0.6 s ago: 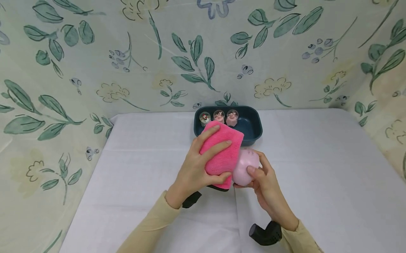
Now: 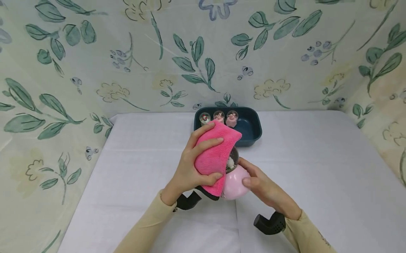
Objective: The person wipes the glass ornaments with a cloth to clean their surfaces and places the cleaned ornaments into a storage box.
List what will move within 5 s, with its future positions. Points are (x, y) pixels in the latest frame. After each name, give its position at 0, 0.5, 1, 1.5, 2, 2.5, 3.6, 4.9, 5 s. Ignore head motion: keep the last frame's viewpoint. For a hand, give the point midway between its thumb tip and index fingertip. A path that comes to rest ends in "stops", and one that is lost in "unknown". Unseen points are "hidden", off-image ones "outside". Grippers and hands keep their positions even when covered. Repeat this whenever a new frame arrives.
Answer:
pink cleaning cloth with black trim: (214, 157) (224, 162) (192, 150) (203, 152) (220, 154) (217, 153) (213, 154) (219, 154) (219, 154)
large snow globe with pink base: (232, 173) (236, 186) (239, 165) (240, 156) (245, 156) (242, 153) (237, 155) (241, 156) (242, 156)
left hand: (226, 157) (234, 165) (203, 146) (215, 147) (234, 153) (232, 152) (227, 151) (233, 154) (233, 154)
right hand: (236, 165) (236, 158) (250, 154) (251, 156) (253, 155) (249, 152) (241, 157) (244, 156) (244, 154)

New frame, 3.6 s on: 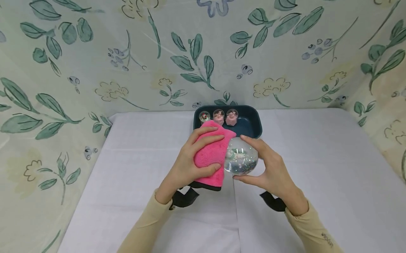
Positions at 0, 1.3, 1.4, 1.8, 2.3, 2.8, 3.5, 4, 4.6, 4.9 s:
pink cleaning cloth with black trim: (211, 155) (217, 155) (217, 155) (212, 152) (217, 154) (209, 152) (210, 153) (217, 154) (213, 154) (219, 153)
right hand: (240, 158) (243, 157) (243, 155) (242, 155) (243, 152) (241, 158) (241, 155) (244, 148) (241, 157) (248, 147)

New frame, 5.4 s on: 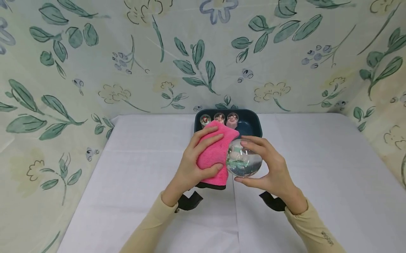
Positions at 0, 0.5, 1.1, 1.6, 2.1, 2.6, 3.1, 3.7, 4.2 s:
pink cleaning cloth with black trim: (215, 154) (220, 154) (217, 152) (222, 150) (213, 151) (192, 160) (194, 171) (202, 177) (202, 177)
large snow globe with pink base: (239, 157) (244, 153) (240, 155) (247, 148) (246, 143) (250, 134) (252, 126) (253, 121) (248, 125)
left hand: (225, 150) (233, 154) (229, 152) (235, 155) (223, 153) (204, 159) (202, 170) (210, 173) (210, 173)
right hand: (244, 160) (249, 148) (243, 157) (254, 144) (256, 138) (260, 128) (260, 119) (260, 112) (254, 118)

